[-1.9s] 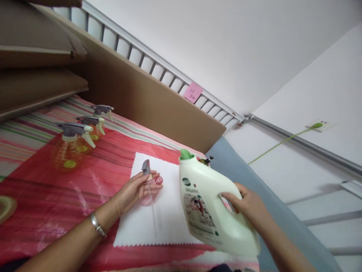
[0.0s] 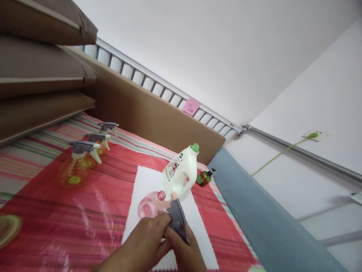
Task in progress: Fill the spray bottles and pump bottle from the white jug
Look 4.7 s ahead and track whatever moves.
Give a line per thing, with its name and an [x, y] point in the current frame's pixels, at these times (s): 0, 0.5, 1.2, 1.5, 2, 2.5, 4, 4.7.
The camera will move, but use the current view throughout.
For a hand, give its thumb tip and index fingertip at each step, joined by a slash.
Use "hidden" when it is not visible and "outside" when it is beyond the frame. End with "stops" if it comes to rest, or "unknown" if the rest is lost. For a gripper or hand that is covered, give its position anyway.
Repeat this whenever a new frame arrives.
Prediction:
grey and pink spray head: [176, 218] [237, 184] [176, 186] [175, 182] [168, 187] [166, 189] [163, 186] [162, 186]
left hand: [174, 236]/[174, 231] [159, 205]/[158, 187] [154, 212]/[156, 192] [154, 213]/[157, 192] [153, 213]/[156, 192] [160, 205]/[162, 191] [166, 202]/[165, 187] [164, 200]/[169, 194]
right hand: [167, 225]/[167, 206] [225, 187]/[234, 173] [171, 188]/[170, 182] [170, 184]/[168, 180] [164, 190]/[162, 184] [162, 191]/[162, 179] [165, 188]/[165, 193] [163, 188]/[162, 193]

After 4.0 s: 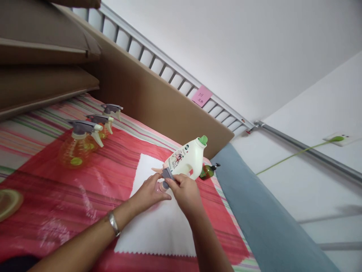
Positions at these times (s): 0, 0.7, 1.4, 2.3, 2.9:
pink spray bottle: [157, 193] [153, 201] stops
left hand: [169, 192]/[168, 177] [167, 190]/[172, 184] [169, 190]/[168, 183] [169, 191]/[167, 183] [168, 193]/[169, 185]

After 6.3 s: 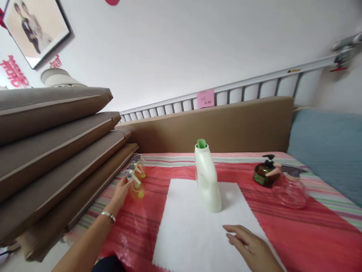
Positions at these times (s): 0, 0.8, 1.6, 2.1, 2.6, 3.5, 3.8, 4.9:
yellow spray bottle: [136, 190] hidden [190, 245] [188, 248] stops
grey and pale green spray head: [130, 176] [189, 214] [187, 213] [186, 214] [187, 214] [187, 215] stops
right hand: [227, 233]/[222, 228] [192, 228]/[188, 208] [195, 223]/[187, 214] [194, 224]/[186, 216] [195, 224]/[187, 217] [194, 226]/[187, 219] stops

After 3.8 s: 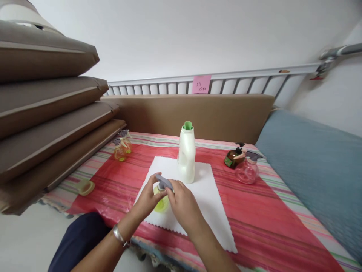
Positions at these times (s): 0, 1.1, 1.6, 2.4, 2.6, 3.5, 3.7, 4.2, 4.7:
white jug with green spout: [187, 153] [187, 153] [187, 153] [187, 153] [187, 153] [189, 160] [203, 178] [228, 265] [221, 244]
yellow spray bottle: [161, 202] [161, 202] [161, 202] [157, 195] [157, 196] [149, 198] [147, 200] [142, 204] [138, 206]
grey and pale green spray head: [164, 182] [162, 183] [157, 179] [104, 175] [131, 185] [137, 185] [138, 186] [138, 186] [141, 186]
left hand: [167, 190]/[164, 179] [166, 190]/[163, 181] [160, 183]/[159, 175] [123, 169]/[129, 169] [147, 182]/[155, 177] [149, 182]/[157, 179] stops
right hand: [169, 188]/[164, 183] [169, 189]/[164, 184] [167, 194]/[173, 170] [154, 205]/[161, 184] [154, 206]/[162, 184] [189, 155]/[192, 159] [203, 170]/[209, 173] [217, 235]/[221, 222] [207, 221]/[218, 213]

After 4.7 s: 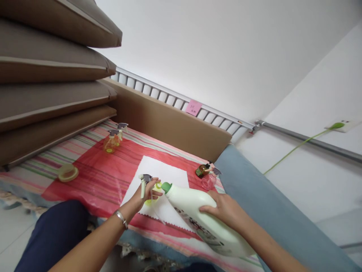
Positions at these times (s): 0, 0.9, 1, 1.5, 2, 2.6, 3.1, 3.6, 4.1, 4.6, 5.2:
white jug with green spout: [206, 219] [209, 212] [209, 212] [209, 211] [210, 210] [210, 208] stops
right hand: [201, 206]/[205, 203] [201, 201]/[207, 195] [201, 200]/[207, 194] [201, 198]/[202, 188] [201, 197]/[204, 189] [200, 195]/[202, 185] stops

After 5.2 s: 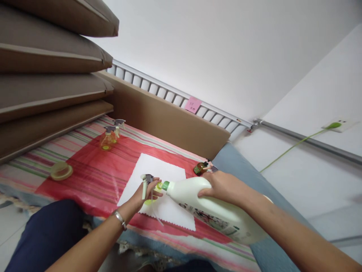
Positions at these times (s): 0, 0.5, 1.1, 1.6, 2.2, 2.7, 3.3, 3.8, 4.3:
white jug with green spout: [212, 207] [211, 207] [192, 184] [181, 167] stops
grey and pale green spray head: [147, 179] [146, 179] [139, 177] [139, 175] [130, 155] [157, 146] [165, 163] [160, 180] [160, 181]
left hand: [159, 179]/[159, 177] [159, 179]/[159, 178] [152, 177]/[155, 175] [152, 174]/[155, 173] [148, 155]/[153, 154] [173, 148]/[170, 144] [173, 167]/[171, 160] [167, 182]/[166, 178] [161, 186]/[163, 175]
right hand: [199, 193]/[204, 185] [200, 194]/[203, 186] [199, 179]/[201, 180] [185, 170]/[188, 172] [197, 185]/[200, 180] [204, 219]/[202, 213] [202, 227]/[199, 221] [184, 210]/[181, 205] [162, 183]/[159, 172]

